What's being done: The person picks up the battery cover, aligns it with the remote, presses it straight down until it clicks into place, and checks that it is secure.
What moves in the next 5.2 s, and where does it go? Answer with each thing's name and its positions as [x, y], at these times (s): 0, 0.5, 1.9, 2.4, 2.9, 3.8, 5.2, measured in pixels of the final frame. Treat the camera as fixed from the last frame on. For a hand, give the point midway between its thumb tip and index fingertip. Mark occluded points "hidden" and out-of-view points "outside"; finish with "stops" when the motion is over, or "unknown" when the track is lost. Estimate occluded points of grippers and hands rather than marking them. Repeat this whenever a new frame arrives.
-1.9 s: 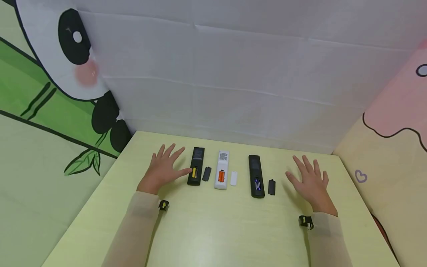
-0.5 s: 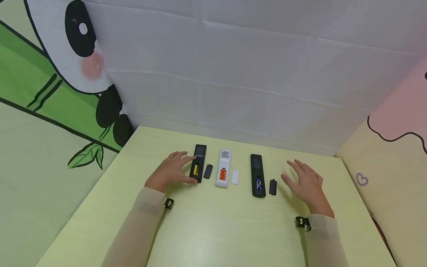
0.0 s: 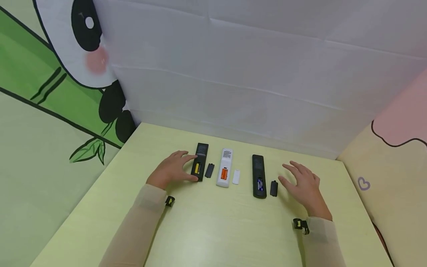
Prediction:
right hand: [274, 171] [270, 172] [256, 170] [243, 166] [233, 163] [211, 163] [207, 164]

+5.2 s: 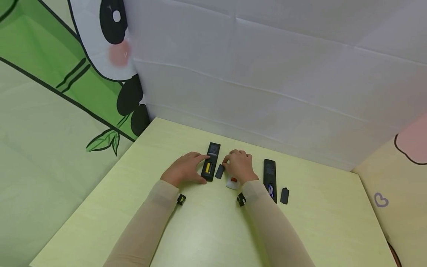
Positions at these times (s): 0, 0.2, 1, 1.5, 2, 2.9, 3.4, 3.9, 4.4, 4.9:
small black battery cover: [220, 171] [219, 172] [217, 173] [215, 171] [215, 171] [211, 169] stops
right hand: [217, 165] [216, 165] [213, 165] [212, 163] [212, 163] [209, 161] stops

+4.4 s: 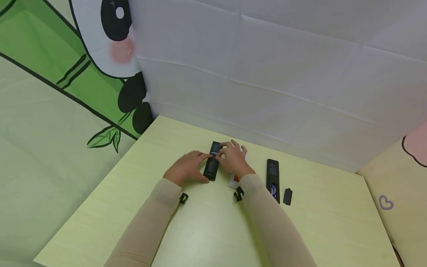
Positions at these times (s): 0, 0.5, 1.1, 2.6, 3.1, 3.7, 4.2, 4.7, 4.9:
small black battery cover: [213, 167] [211, 168] [207, 171] [207, 170] [209, 169] [208, 171] stops

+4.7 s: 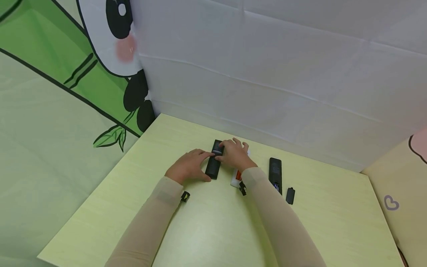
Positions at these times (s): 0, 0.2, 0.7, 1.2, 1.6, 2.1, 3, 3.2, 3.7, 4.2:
right hand: [212, 153] [212, 154] [212, 154] [215, 152] [220, 152] [226, 152] [242, 166] [244, 169] [245, 174] [244, 173]

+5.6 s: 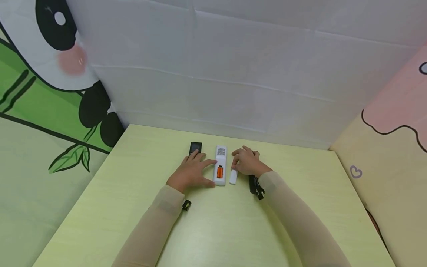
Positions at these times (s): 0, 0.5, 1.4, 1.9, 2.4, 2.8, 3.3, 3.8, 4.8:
small white battery cover: [234, 177] [233, 175] [229, 180] [228, 180] [227, 177] [224, 175] [220, 174] [217, 175] [217, 177]
right hand: [227, 169] [226, 167] [223, 172] [224, 172] [222, 169] [220, 168] [216, 166] [213, 166] [213, 168]

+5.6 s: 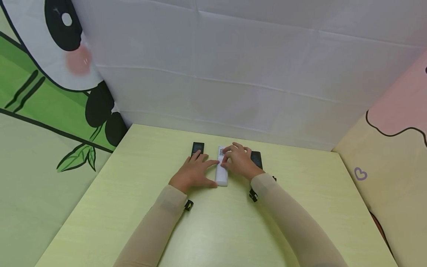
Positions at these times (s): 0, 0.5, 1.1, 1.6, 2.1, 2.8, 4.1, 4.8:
right hand: [217, 165] [217, 165] [216, 166] [221, 162] [227, 160] [235, 158] [262, 170] [265, 174]

